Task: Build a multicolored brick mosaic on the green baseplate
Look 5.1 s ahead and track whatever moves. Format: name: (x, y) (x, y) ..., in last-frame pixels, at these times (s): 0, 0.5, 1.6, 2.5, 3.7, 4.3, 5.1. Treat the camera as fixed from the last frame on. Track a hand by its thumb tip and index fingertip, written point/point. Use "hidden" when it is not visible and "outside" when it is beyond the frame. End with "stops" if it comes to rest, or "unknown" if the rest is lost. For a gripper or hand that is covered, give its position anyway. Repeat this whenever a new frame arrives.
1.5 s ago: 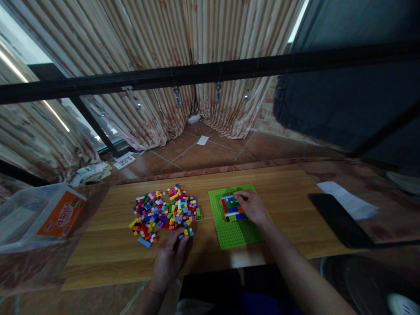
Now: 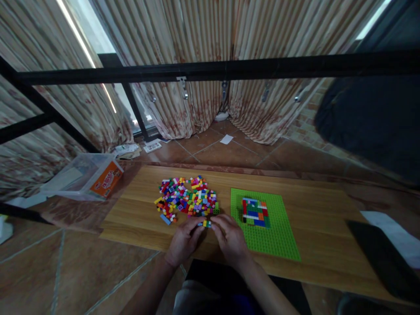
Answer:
right hand: (214, 225)/(208, 221) (211, 226)/(207, 228) (264, 205)/(261, 205) (260, 204)/(259, 202) (258, 202)/(258, 198) (216, 225)/(211, 217) (208, 227)/(204, 224)

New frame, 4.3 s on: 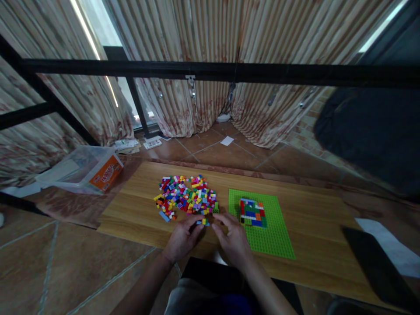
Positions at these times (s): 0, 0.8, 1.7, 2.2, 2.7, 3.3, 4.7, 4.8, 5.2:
small pink brick: hidden hidden hidden (214, 220) (257, 213) (259, 202) hidden hidden (259, 203)
right hand: (215, 224)/(211, 216) (208, 226)/(204, 223) (208, 228)/(204, 227) (219, 221)/(216, 220) (263, 219)/(258, 214) (262, 203)/(260, 204) (257, 201)/(254, 200) (257, 201)/(254, 200) (262, 201)/(258, 199)

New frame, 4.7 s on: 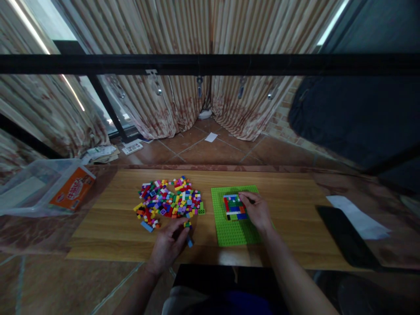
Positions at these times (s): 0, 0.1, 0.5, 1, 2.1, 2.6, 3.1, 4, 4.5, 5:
small lime green brick: (188, 224) (188, 224) (188, 224) (187, 224) (251, 201) (245, 194) hidden hidden hidden hidden
small yellow brick: hidden hidden hidden hidden (187, 223) (187, 223) (187, 223) (187, 223) (187, 223) (196, 228)
right hand: (241, 195)/(238, 194) (240, 195)/(238, 195) (246, 194)/(242, 193) (217, 219)/(209, 214) (253, 203)/(249, 200) (247, 195)/(243, 194) (246, 195)/(240, 195) (243, 197)/(238, 197) (245, 197)/(238, 196) (216, 233)/(205, 225)

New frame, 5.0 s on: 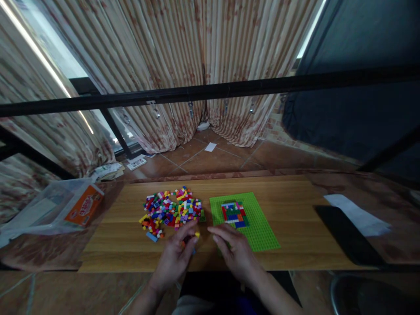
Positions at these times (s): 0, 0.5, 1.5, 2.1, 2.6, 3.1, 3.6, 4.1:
small yellow brick: (198, 234) (220, 243) (240, 204) hidden hidden hidden (249, 202) (249, 202)
left hand: (196, 239)/(196, 223) (214, 245)/(214, 229) (198, 251)/(196, 236) (198, 252)/(197, 236) (199, 249)/(203, 233) (190, 252)/(193, 234) (183, 252)/(187, 237) (184, 252)/(188, 239)
right hand: (215, 238)/(204, 231) (223, 244)/(216, 241) (241, 206)/(240, 205) (239, 202)/(237, 202) (238, 203)/(237, 204) (242, 203)/(240, 203) (214, 222)/(212, 220) (195, 232)/(193, 229)

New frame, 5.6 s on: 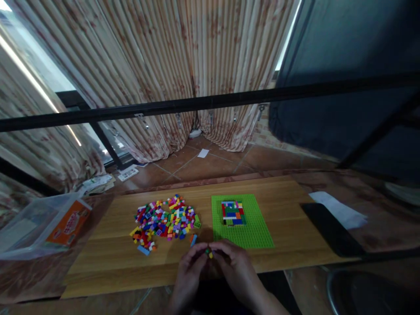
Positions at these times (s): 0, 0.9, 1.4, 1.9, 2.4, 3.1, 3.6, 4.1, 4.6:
small dark green brick: (208, 250) (202, 241) (199, 236) (200, 238) stops
small yellow brick: (211, 255) (206, 243) (204, 236) (204, 238) stops
left hand: (209, 253)/(210, 249) (229, 256)/(230, 260) (206, 239)/(204, 238) (204, 240)/(204, 239) (204, 241)/(205, 239) (205, 241)/(206, 239) (205, 241)/(206, 238) (206, 242)/(208, 240) (206, 242)/(208, 244)
right hand: (215, 253)/(204, 251) (231, 255)/(223, 255) (249, 211)/(243, 210) (241, 206)/(239, 207) (241, 204)/(241, 204) (238, 202)/(237, 202) (241, 201)/(239, 199) (215, 236)/(209, 235) (209, 239)/(205, 242)

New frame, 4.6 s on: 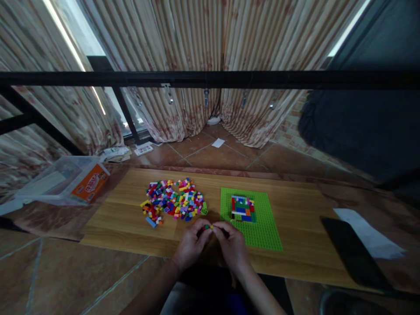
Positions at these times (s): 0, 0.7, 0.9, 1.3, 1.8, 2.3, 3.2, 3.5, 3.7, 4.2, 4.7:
small yellow brick: (212, 227) (212, 227) (212, 228) (212, 228) (212, 228) (212, 228) (215, 228) (246, 217) (258, 209) (254, 202) (251, 201)
right hand: (214, 227)/(210, 229) (215, 229)/(210, 229) (216, 229)/(211, 229) (215, 229)/(210, 230) (214, 230)/(211, 230) (215, 231)/(211, 230) (219, 229)/(214, 230) (251, 220)/(247, 218) (261, 211)/(257, 212) (256, 202)/(254, 203) (254, 202)/(252, 202)

